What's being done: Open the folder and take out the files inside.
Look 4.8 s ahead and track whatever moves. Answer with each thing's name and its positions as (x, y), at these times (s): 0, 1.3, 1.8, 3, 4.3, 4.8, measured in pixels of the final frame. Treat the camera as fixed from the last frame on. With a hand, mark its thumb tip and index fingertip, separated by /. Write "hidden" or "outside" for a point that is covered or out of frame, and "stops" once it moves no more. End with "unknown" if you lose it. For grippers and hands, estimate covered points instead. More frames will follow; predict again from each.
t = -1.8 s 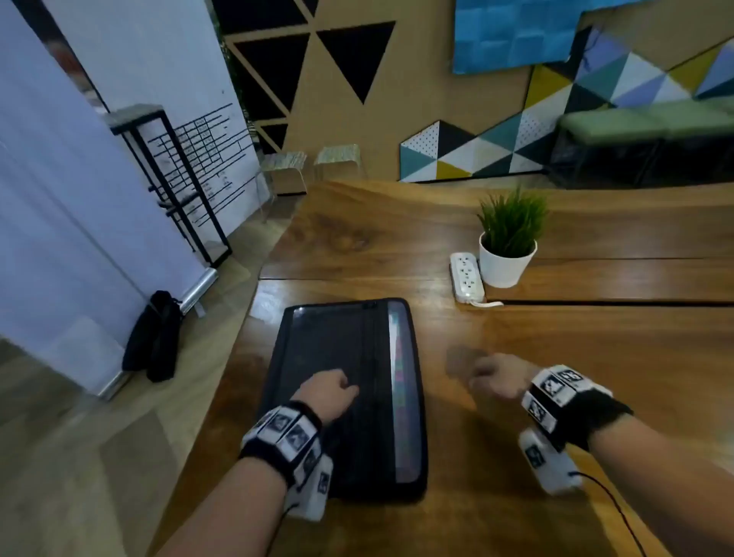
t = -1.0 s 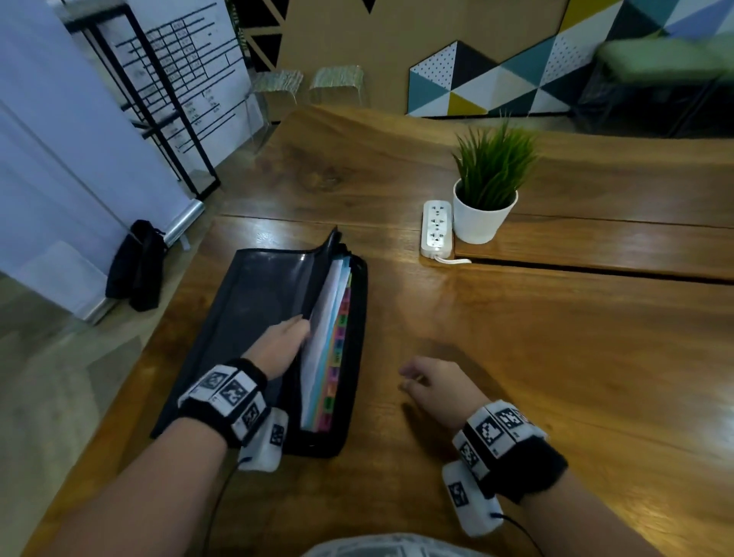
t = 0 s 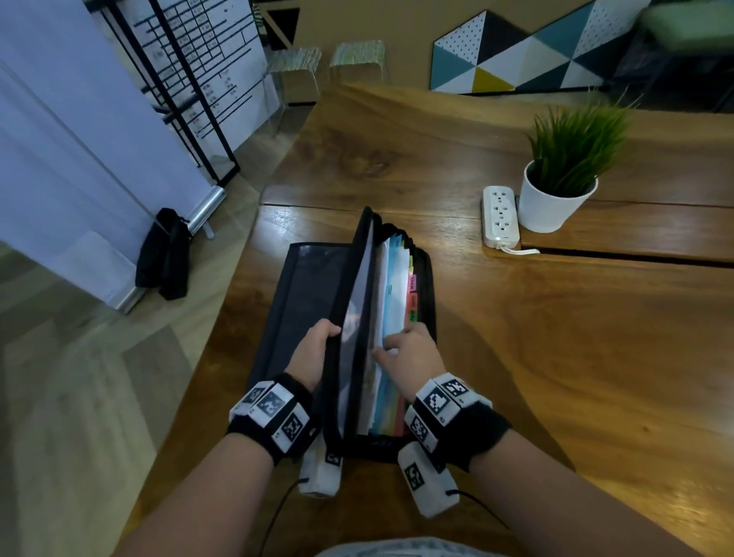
black accordion folder: (350, 339) (346, 342) (351, 348) (369, 347) (369, 350) (373, 352)
papers labeled December: (383, 322) (392, 333) (494, 328) (533, 360) hidden hidden
papers labeled February: hidden hidden hidden hidden (540, 362) (554, 374)
left hand: (337, 328)/(334, 350) (354, 321)/(365, 334) (363, 322)/(361, 336) (363, 344)/(385, 298) (354, 349)/(372, 298) (354, 341)/(386, 309)
right hand: (375, 349)/(385, 369) (398, 323)/(404, 324) (560, 342)/(557, 348) (405, 364)/(399, 336) (599, 383)/(597, 388) (427, 376)/(419, 352)

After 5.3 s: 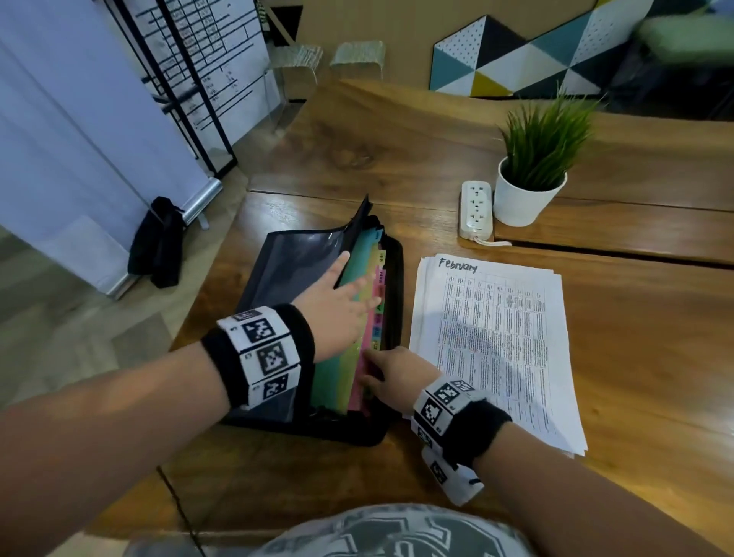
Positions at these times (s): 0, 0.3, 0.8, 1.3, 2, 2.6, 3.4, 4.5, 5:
black accordion folder: (327, 333) (333, 328) (330, 323) (329, 325) (331, 326) (335, 324) (318, 307) (353, 302) (370, 306)
papers labeled December with blue note: hidden hidden (339, 323) (339, 325) (481, 326) (518, 377) stops
papers labeled June: hidden hidden hidden hidden hidden hidden hidden (347, 286) (385, 285)
left hand: (343, 339)/(359, 329) (342, 327)/(326, 323) (311, 331)/(334, 283) (318, 334)/(331, 281) (309, 324)/(321, 276) (303, 318)/(313, 263) (280, 289)/(287, 232) (316, 300)/(325, 245) (329, 299)/(346, 254)
right hand: (359, 375)/(366, 362) (353, 367)/(365, 362) (328, 341)/(345, 319) (324, 340)/(345, 350) (538, 352)/(546, 367) (414, 348)/(406, 329) (389, 301)/(370, 265) (361, 273)/(382, 289) (402, 282)/(408, 288)

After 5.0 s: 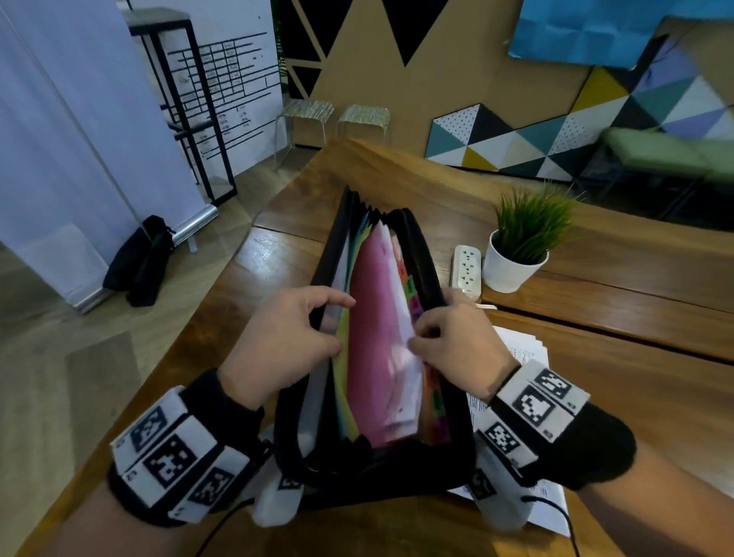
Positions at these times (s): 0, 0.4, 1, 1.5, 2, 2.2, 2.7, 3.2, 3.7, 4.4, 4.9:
black accordion folder: (376, 356) (345, 350) (324, 344) (330, 341) (330, 344) (335, 339) (340, 342) (366, 348) (326, 338) (332, 333) (334, 332)
papers labeled June: (396, 339) (494, 302) (484, 405) (485, 413) (485, 413) (485, 413) (485, 413) (485, 413) (485, 413) hidden hidden
papers labeled January: hidden hidden hidden hidden (337, 321) (337, 321) (347, 319) (372, 323) (478, 289) (481, 412) (436, 463)
left hand: (338, 345)/(359, 305) (315, 334)/(338, 289) (300, 330)/(310, 288) (296, 324)/(321, 257) (315, 314)/(315, 330) (313, 326)/(317, 315) (305, 317)/(329, 285) (335, 328)/(361, 289) (301, 309)/(323, 267) (286, 293)/(357, 265) (303, 303)/(368, 286)
right hand: (405, 336)/(409, 342) (595, 302)/(589, 297) (547, 436)/(549, 430) (393, 350)/(378, 308) (417, 357)/(381, 316) (407, 329)/(387, 298) (349, 322)/(369, 308) (383, 337)/(400, 325) (556, 309)/(564, 310) (532, 396)/(543, 376) (395, 340)/(379, 301)

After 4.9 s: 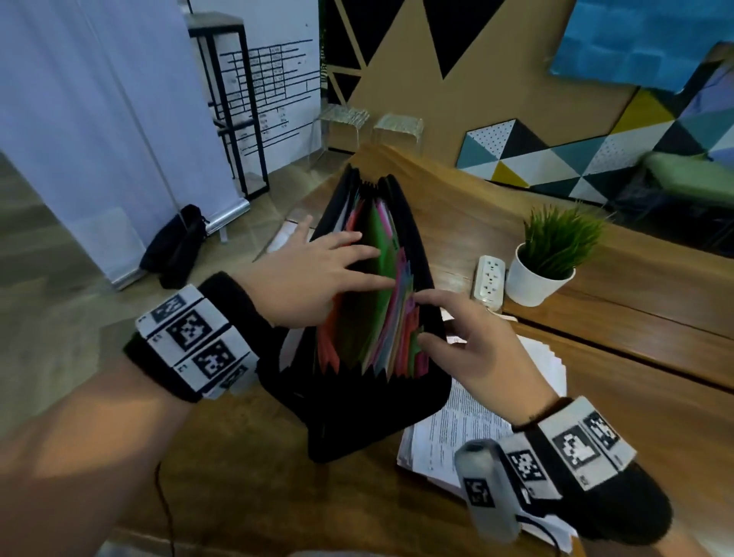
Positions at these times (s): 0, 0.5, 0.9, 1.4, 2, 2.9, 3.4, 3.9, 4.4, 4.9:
printed white papers: hidden (372, 288) (372, 288) (380, 288) (377, 283) (525, 400) (485, 425) stops
left hand: (335, 290)/(397, 281) (351, 296)/(363, 316) (352, 294)/(352, 308) (355, 299)/(348, 318) (358, 302)/(350, 317) (338, 296)/(401, 269) (342, 298)/(382, 289) (332, 306)/(383, 295) (347, 299)/(340, 317) (347, 300)/(345, 316)
right hand: (419, 332)/(407, 294) (445, 338)/(427, 298) (370, 310)/(384, 309) (382, 319)/(413, 278) (386, 320)/(400, 310) (591, 442)/(586, 444) (544, 356)/(548, 344) (401, 288)/(392, 289) (380, 298)/(401, 295) (392, 305)/(419, 296)

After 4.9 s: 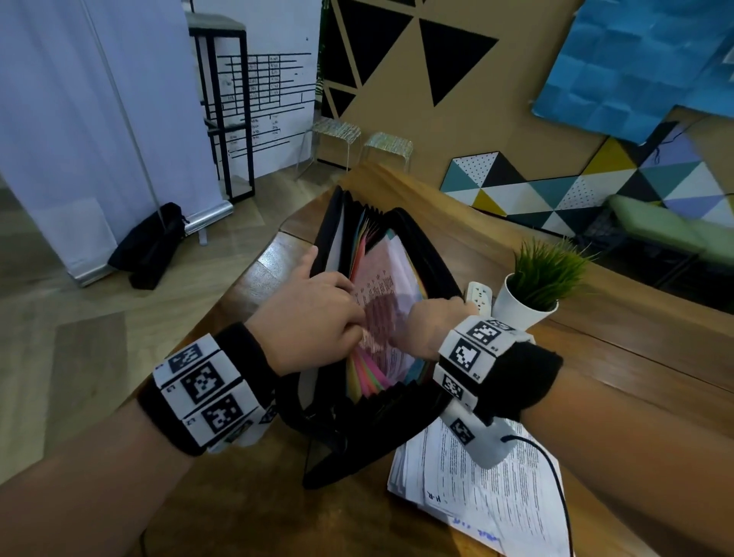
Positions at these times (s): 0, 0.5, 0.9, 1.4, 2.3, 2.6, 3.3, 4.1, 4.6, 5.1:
papers labeled July: (384, 304) (388, 301) (377, 292) (386, 303) (521, 447) (509, 472) (509, 472) (509, 472) (509, 472) hidden
papers labeled September and Admin: hidden hidden hidden hidden hidden hidden (375, 307) (387, 304) (507, 280) (499, 436)
left hand: (361, 324)/(353, 338) (365, 323)/(343, 343) (360, 320)/(324, 332) (371, 322)/(335, 336) (343, 324)/(415, 322) (343, 323)/(404, 329) (349, 328)/(346, 349) (348, 327)/(347, 350) (377, 328)/(349, 342) (390, 325)/(426, 309)
right hand: (396, 329)/(421, 321) (402, 338)/(413, 326) (399, 335)/(418, 332) (398, 329)/(406, 328) (572, 485)/(572, 489) (559, 463)/(573, 454) (407, 328)/(420, 345) (430, 319)/(440, 327) (603, 347)/(602, 362) (567, 514)/(558, 520)

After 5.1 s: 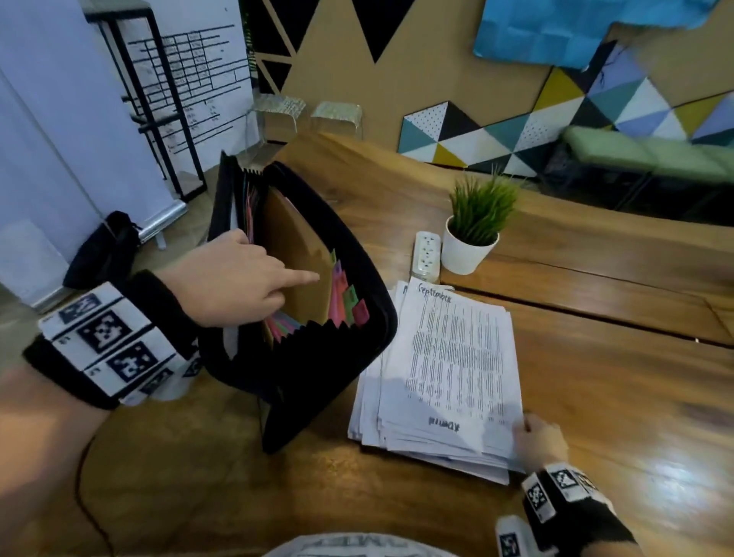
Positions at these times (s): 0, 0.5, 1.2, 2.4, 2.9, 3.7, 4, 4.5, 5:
black accordion folder: (296, 304) (281, 301) (261, 303) (259, 298) (267, 300) (250, 313) (262, 302) (268, 302) (247, 302)
papers labeled September and Admin: (453, 370) (394, 389) (394, 389) (394, 389) (394, 389) (394, 389) (394, 389) hidden hidden
papers labeled October: hidden hidden hidden hidden (278, 270) (324, 194) (450, 264) (441, 381) (407, 414)
left hand: (299, 278)/(338, 257) (273, 287)/(327, 259) (244, 296)/(280, 297) (251, 302)/(251, 322) (255, 301)/(258, 312) (240, 298)/(252, 288) (255, 299)/(255, 317) (264, 293)/(269, 310) (270, 298)/(309, 263)
right hand: (520, 426)/(514, 433) (412, 311)/(409, 310) (342, 303)/(308, 299) (284, 314)/(291, 286) (292, 272)/(306, 263) (415, 218)/(379, 208) (507, 329)/(493, 307) (490, 406)/(485, 389) (291, 298)/(289, 310)

